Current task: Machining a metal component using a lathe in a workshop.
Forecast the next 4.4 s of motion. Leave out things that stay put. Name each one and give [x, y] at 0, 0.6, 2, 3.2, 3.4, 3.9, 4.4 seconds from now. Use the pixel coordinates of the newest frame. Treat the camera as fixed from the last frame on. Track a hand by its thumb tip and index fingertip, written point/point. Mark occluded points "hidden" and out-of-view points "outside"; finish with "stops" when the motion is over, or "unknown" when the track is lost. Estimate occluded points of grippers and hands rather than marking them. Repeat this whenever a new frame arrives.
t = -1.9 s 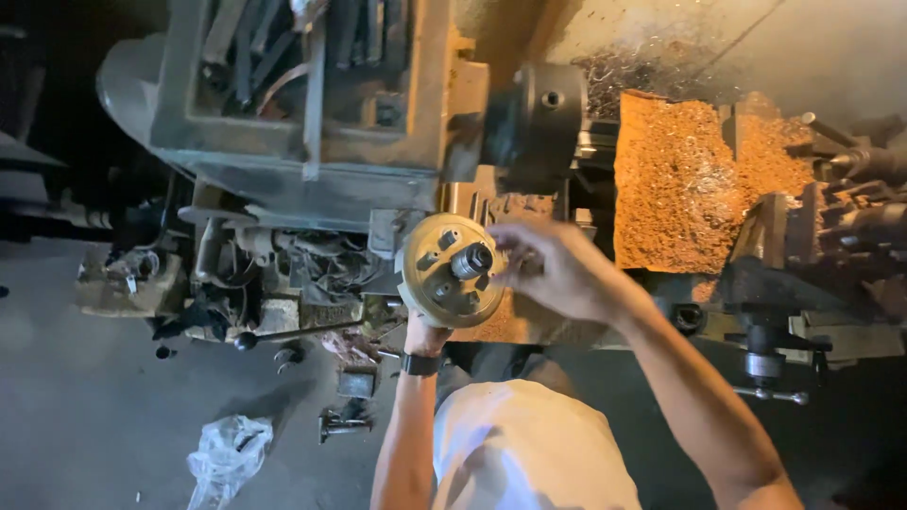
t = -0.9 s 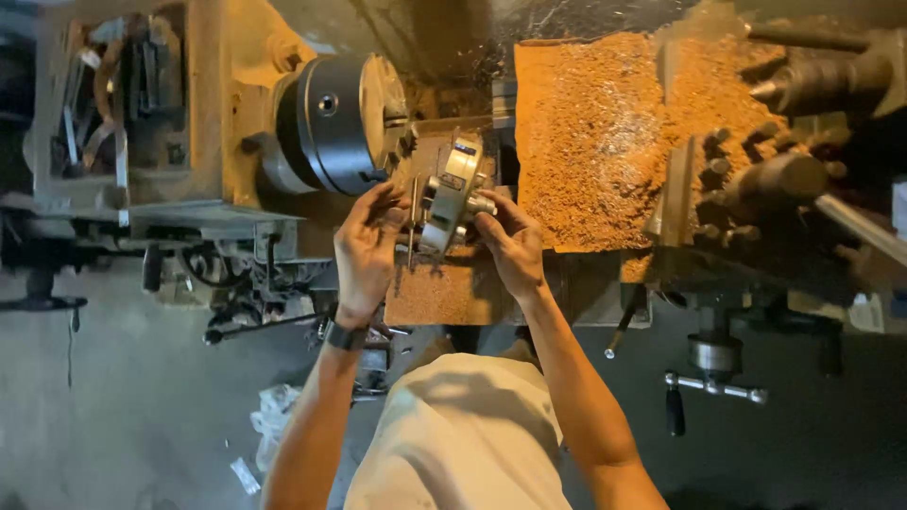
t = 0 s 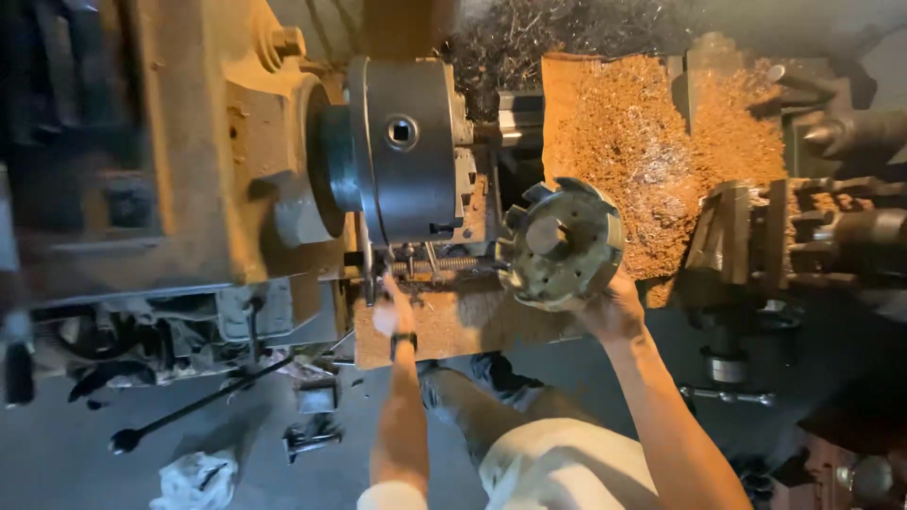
round slotted metal clutch housing: [561, 244] [576, 229] [545, 177] [543, 195] [533, 188] [497, 170] [485, 152]
T-handle chuck key: [374, 266] [304, 204] [403, 98] [342, 114] [385, 114] [350, 119] [360, 126]
left hand: [391, 276]/[397, 300] [282, 147]/[271, 150] [404, 295]/[408, 258] outside [290, 260]/[230, 201] outside [175, 62]/[160, 35]
right hand: [597, 266]/[579, 238] [597, 274]/[594, 244] [586, 192]/[566, 174] [585, 200]/[563, 185] [574, 197]/[556, 178] [536, 172]/[517, 158] [516, 174]/[508, 155]

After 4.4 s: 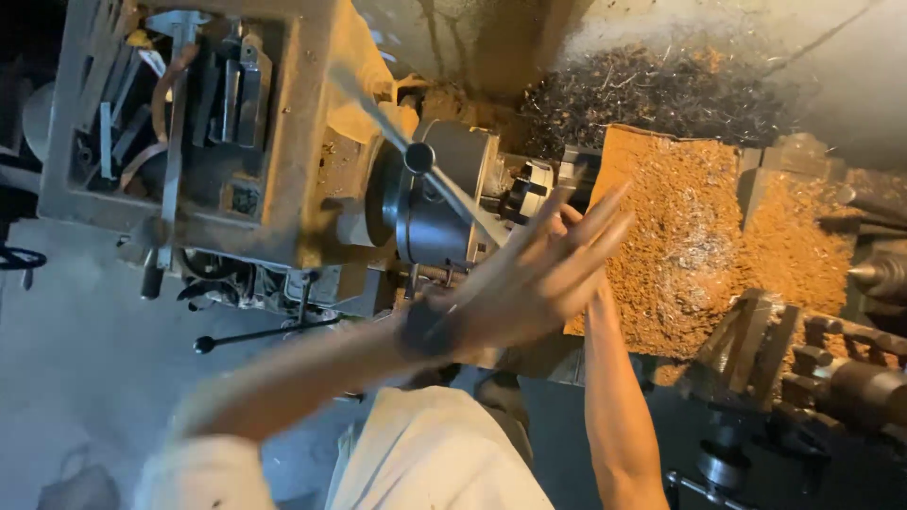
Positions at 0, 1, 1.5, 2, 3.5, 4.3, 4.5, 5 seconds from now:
T-handle chuck key: [419, 157] [407, 147] [429, 149] [414, 176] [423, 167] [432, 152] [437, 171] [443, 160]
left hand: [300, 93]/[297, 72] [466, 121]/[468, 104] [531, 294]/[578, 293] [344, 269]/[352, 231] [274, 176]/[296, 151] [405, 240]/[421, 222] [398, 252]/[417, 229] [485, 300]/[495, 284]

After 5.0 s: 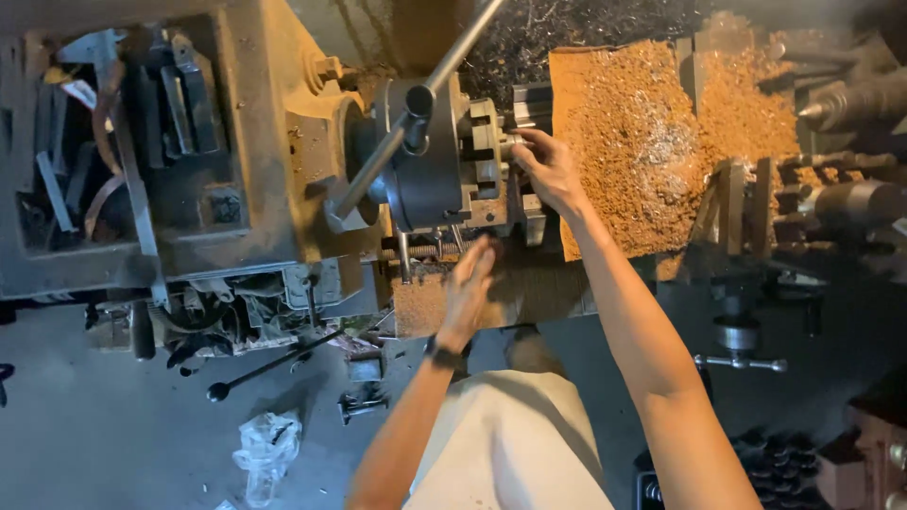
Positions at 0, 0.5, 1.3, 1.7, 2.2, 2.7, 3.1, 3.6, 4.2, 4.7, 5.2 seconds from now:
left hand: [485, 254]/[488, 238] [463, 191]/[473, 176] [474, 167]/[475, 160] stops
right hand: [515, 146]/[512, 132] [525, 154]/[522, 134] [518, 158]/[514, 138] [516, 155]/[513, 145] [513, 156]/[510, 144] [512, 163]/[509, 139] [510, 162]/[510, 137] [512, 163]/[518, 126] [522, 153]/[519, 133] [532, 147]/[532, 119] [521, 151]/[516, 147]

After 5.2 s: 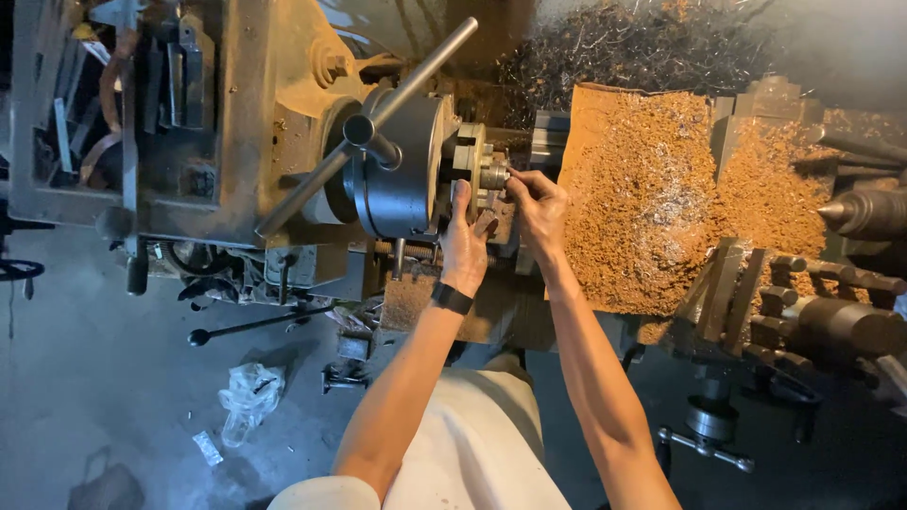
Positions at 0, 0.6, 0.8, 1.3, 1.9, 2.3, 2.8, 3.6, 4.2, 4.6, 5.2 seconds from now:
T-handle chuck key: [361, 130] [361, 130] [361, 130] [361, 130] [361, 130] [318, 125] [363, 118] [358, 125] [376, 101] [372, 117] [388, 118]
steel extension pipe: [398, 259] [398, 259] [398, 259] [398, 259] [398, 259] [398, 259] [398, 259] [398, 259] [398, 259] [398, 259] [499, 413]
left hand: [460, 192]/[466, 182] [478, 227]/[483, 222] [478, 217]/[479, 209] [478, 216]/[496, 207] [324, 239]/[286, 184] [223, 186]/[234, 158] [443, 9]/[421, 24] [297, 193]/[311, 155] [292, 126]/[295, 141] [276, 161]/[288, 143] [313, 159]/[319, 143]
right hand: [509, 181]/[506, 175] [513, 201]/[508, 175] [507, 184]/[508, 166] [509, 187]/[513, 169] [508, 196]/[516, 169] [510, 198]/[512, 169] [512, 204]/[514, 170] [525, 121]/[544, 81] [380, 110]/[416, 74] [399, 282]/[403, 277] [551, 453]/[563, 425]

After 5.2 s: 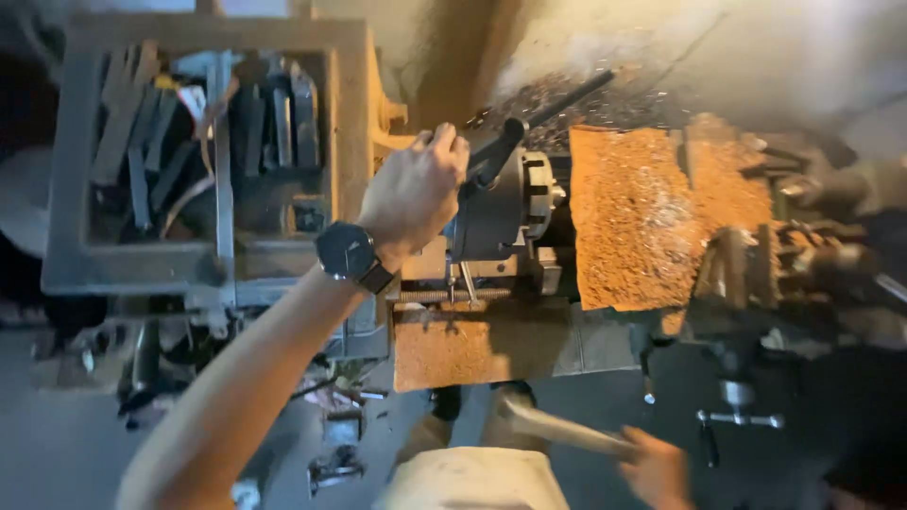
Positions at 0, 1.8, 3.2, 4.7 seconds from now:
T-handle chuck key: [510, 133] [512, 78] [383, 414] hidden
steel extension pipe: [570, 431] [717, 144] [413, 291] [422, 310]
dark cylindrical lathe chuck: [489, 203] [489, 203] [489, 203] [518, 165]
left hand: [444, 175]/[450, 159] [457, 149]/[440, 137] [394, 414]/[385, 422] [581, 226]/[584, 171]
right hand: [625, 461]/[626, 429] [823, 232]/[836, 242] [405, 317]/[413, 316] [571, 254]/[566, 250]

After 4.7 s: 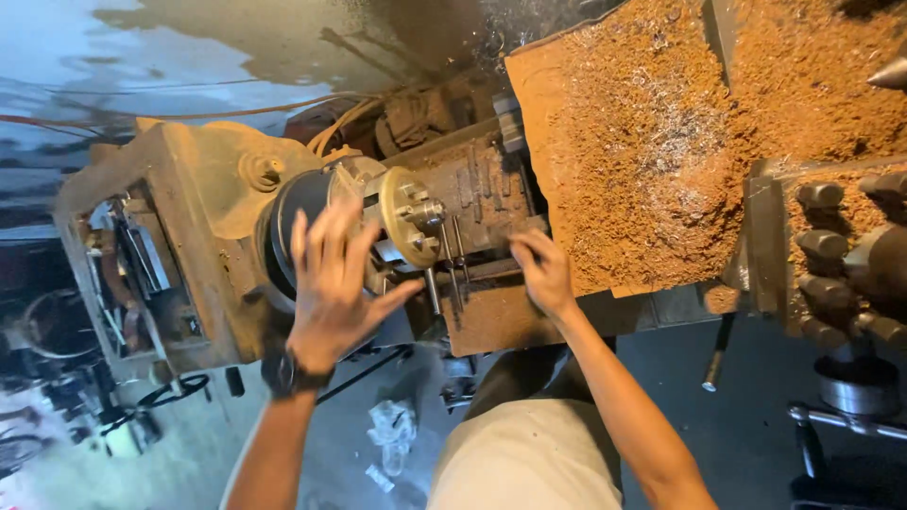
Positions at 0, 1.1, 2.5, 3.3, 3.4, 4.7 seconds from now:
round slotted metal clutch housing: [407, 217] [402, 216] [400, 225] [401, 225] [402, 228] [394, 235]
open-ended wrench: hidden [537, 217] [479, 229] [479, 274] [478, 266] [494, 335]
dark cylindrical lathe chuck: [323, 234] [326, 231] [324, 234] [327, 235] [331, 239] [340, 249]
left hand: [415, 281]/[377, 229] [413, 243]/[368, 180] [380, 220]/[377, 212] [383, 220]/[379, 211] [387, 219]/[383, 208] [350, 346]/[325, 338]
right hand: [514, 251]/[510, 246] [525, 213]/[513, 206] [482, 216]/[483, 236] [473, 240]/[478, 268] [484, 259]/[474, 284] [496, 361]/[488, 351]

